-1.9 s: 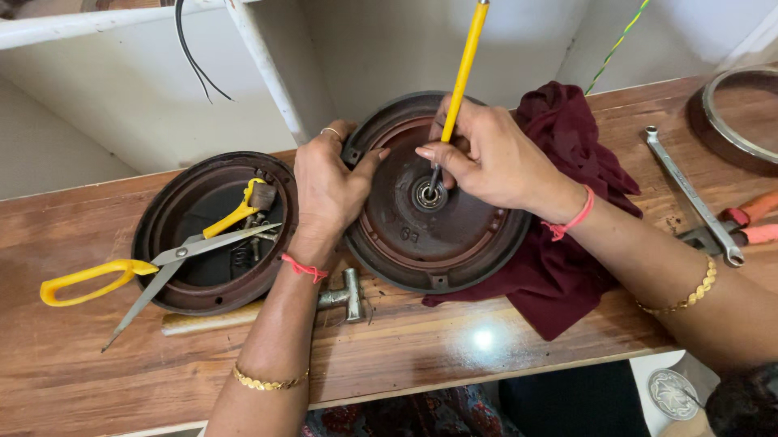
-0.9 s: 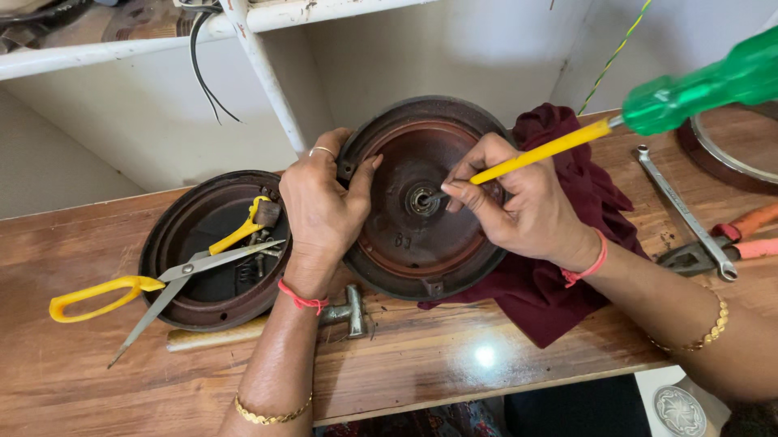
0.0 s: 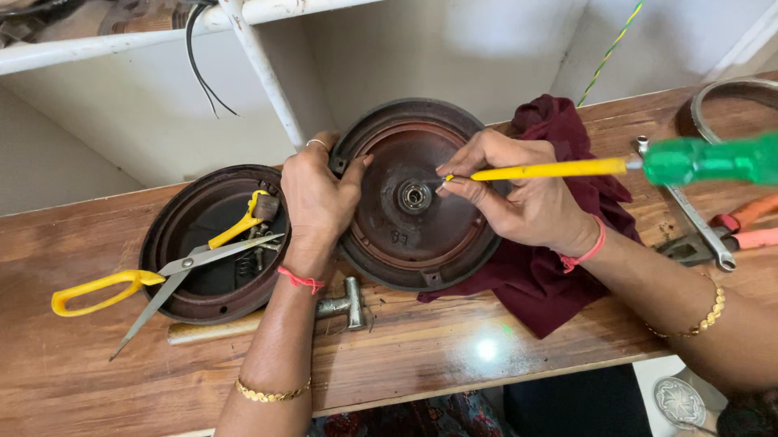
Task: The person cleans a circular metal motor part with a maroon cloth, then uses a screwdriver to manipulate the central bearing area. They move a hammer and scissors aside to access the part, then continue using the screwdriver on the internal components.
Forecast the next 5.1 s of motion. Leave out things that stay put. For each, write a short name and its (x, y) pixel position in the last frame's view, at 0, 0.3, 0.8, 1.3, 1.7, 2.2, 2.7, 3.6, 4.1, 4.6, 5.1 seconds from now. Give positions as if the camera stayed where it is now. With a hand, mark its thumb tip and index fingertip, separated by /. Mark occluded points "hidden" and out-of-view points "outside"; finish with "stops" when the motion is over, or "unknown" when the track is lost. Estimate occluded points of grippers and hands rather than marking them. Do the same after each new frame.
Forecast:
round metal motor cover with bearing: (416, 195) (417, 195) (417, 197) (417, 196) (418, 196) (426, 180) (460, 161) (419, 180) stops
yellow screwdriver with green handle: (596, 168) (567, 144) (552, 188) (552, 170) (565, 179) (679, 67) (623, 27) (636, 92) (585, 152) (544, 221) (523, 78)
left hand: (367, 157)/(340, 138) (368, 156)/(340, 137) (369, 156)/(342, 138) (369, 155)/(342, 137) (368, 156)/(341, 138) (372, 145)/(349, 122) (435, 201)/(447, 170) (361, 157)/(342, 144) stops
right hand: (451, 180)/(462, 176) (446, 186)/(455, 184) (436, 202)/(450, 194) (437, 197)/(449, 188) (440, 196)/(454, 189) (550, 89)/(556, 101) outside/(626, 30) (492, 122)/(501, 126) (458, 173)/(464, 165) (445, 202)/(459, 191) (439, 155)/(454, 152)

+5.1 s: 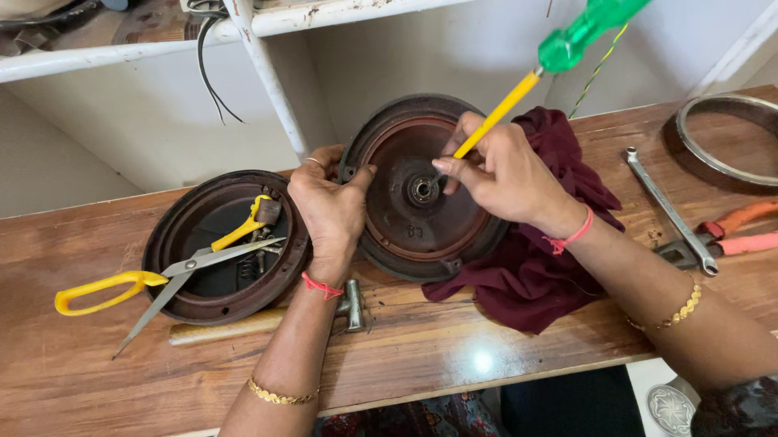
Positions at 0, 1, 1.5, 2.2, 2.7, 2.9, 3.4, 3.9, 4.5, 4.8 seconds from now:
yellow screwdriver with green handle: (520, 91) (555, 147) (557, 142) (565, 156) (511, 234) (509, 166) (566, 135) (535, 166) (553, 117) (554, 122)
right hand: (441, 164)/(455, 161) (448, 176)/(468, 183) (445, 177)/(460, 177) (466, 192)/(469, 187) (452, 218)/(457, 207) (443, 200)/(452, 190) (454, 178)/(468, 175) (438, 192)/(461, 191) (453, 174)/(467, 172) (459, 186)/(466, 179)

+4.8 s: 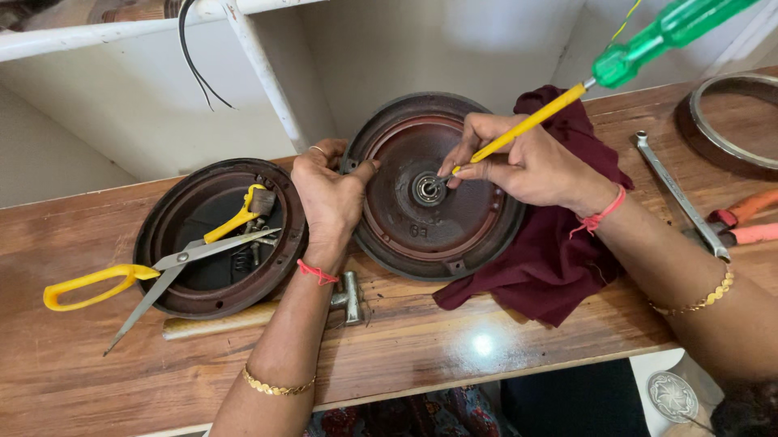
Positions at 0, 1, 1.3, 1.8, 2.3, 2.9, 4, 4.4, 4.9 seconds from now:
yellow screwdriver with green handle: (560, 102) (476, 200) (500, 76) (557, 82) (562, 75) (524, 110) (497, 110) (476, 119) (533, 70)
right hand: (461, 171)/(468, 163) (438, 195)/(434, 186) (437, 153)/(450, 151) (460, 142)/(469, 145) (463, 138)/(478, 141) (435, 164)/(457, 165) (434, 177)/(436, 169) (428, 179)/(440, 169) (448, 135)/(461, 141)

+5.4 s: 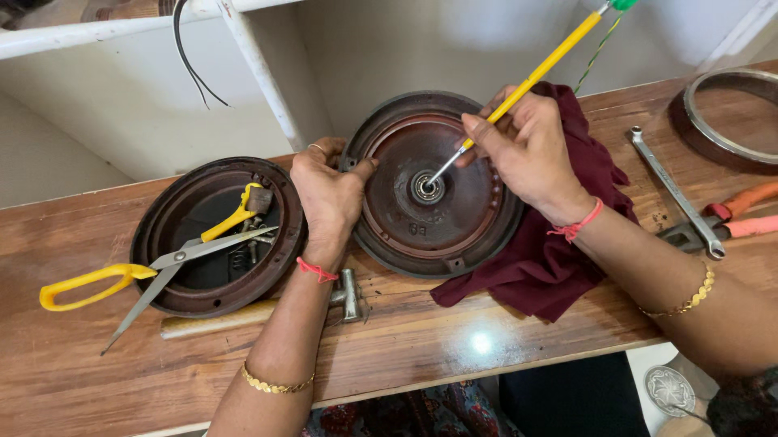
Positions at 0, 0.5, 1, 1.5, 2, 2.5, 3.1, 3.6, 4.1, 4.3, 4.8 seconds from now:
yellow screwdriver with green handle: (557, 56) (531, 92) (524, 73) (561, 61) (558, 61) (528, 102) (497, 92) (485, 86) (494, 80) (470, 113) (487, 89)
left hand: (372, 158)/(349, 145) (374, 155)/(347, 140) (370, 158)/(349, 148) (370, 156)/(348, 145) (371, 158)/(346, 147) (371, 158)/(351, 147) (374, 171)/(357, 170) (370, 163)/(360, 165) stops
right hand: (467, 117)/(479, 125) (438, 158)/(450, 164) (444, 150)/(455, 150) (465, 123)/(477, 133) (460, 129)/(470, 134) (443, 169)/(453, 165) (433, 166)/(444, 163) (430, 167)/(439, 164) (439, 165)/(448, 159) (431, 175)/(441, 171) (433, 169)/(444, 164)

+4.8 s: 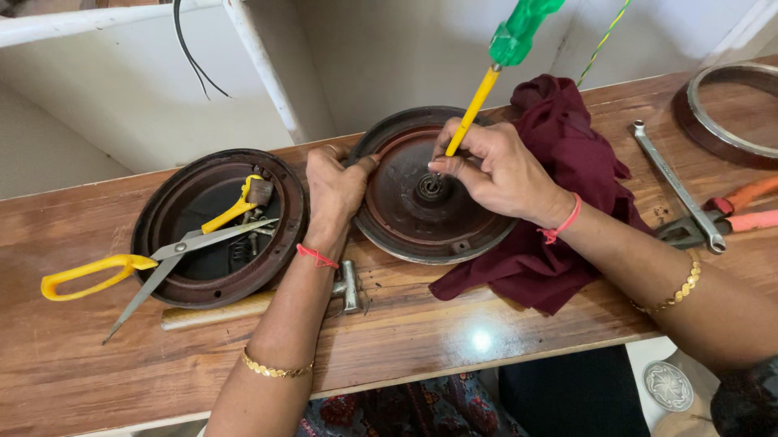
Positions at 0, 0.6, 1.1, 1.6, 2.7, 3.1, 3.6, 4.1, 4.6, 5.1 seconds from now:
round metal motor cover with bearing: (432, 186) (433, 185) (435, 186) (436, 186) (438, 185) (438, 184) (437, 185) (438, 186) (440, 186) (431, 169)
yellow screwdriver with green handle: (486, 84) (497, 76) (505, 74) (493, 72) (497, 78) (463, 63) (503, 63) (485, 69) (521, 57) (575, 50)
left hand: (373, 156)/(363, 158) (374, 157)/(365, 160) (375, 156)/(363, 158) (378, 155)/(366, 154) (377, 155)/(365, 156) (379, 155)/(365, 157) (377, 156)/(365, 159) (377, 155)/(365, 158) (381, 154)/(376, 168) (366, 153)/(367, 146)
right hand: (433, 165)/(444, 160) (438, 159)/(445, 157) (442, 160)/(447, 159) (436, 154)/(445, 153) (438, 161)/(443, 154) (433, 150)/(447, 148) (443, 145)/(450, 149) (440, 155)/(449, 152) (467, 120)/(466, 120) (529, 59)/(522, 71)

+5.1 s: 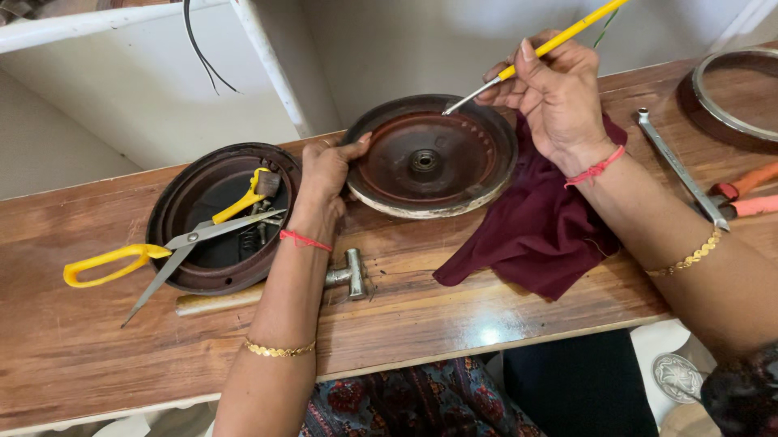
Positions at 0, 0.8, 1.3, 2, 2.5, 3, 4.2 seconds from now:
yellow screwdriver with green handle: (571, 33) (548, 30) (538, 42) (544, 30) (549, 26) (555, 24) (547, 23)
hammer with wooden handle: (257, 294) (261, 288) (273, 287) (269, 293) (268, 295) (252, 297) (252, 297)
left hand: (365, 142)/(366, 136) (367, 191)/(344, 194) (397, 240)/(379, 218) (395, 245)/(393, 236) (403, 243)/(397, 238) (392, 114)/(381, 109) (390, 139)/(383, 140)
right hand: (525, 43)/(519, 56) (486, 76)/(483, 88) (482, 81)/(483, 94) (479, 82)/(480, 93) (480, 81)/(479, 92) (480, 82)/(480, 94) (469, 91)/(469, 99)

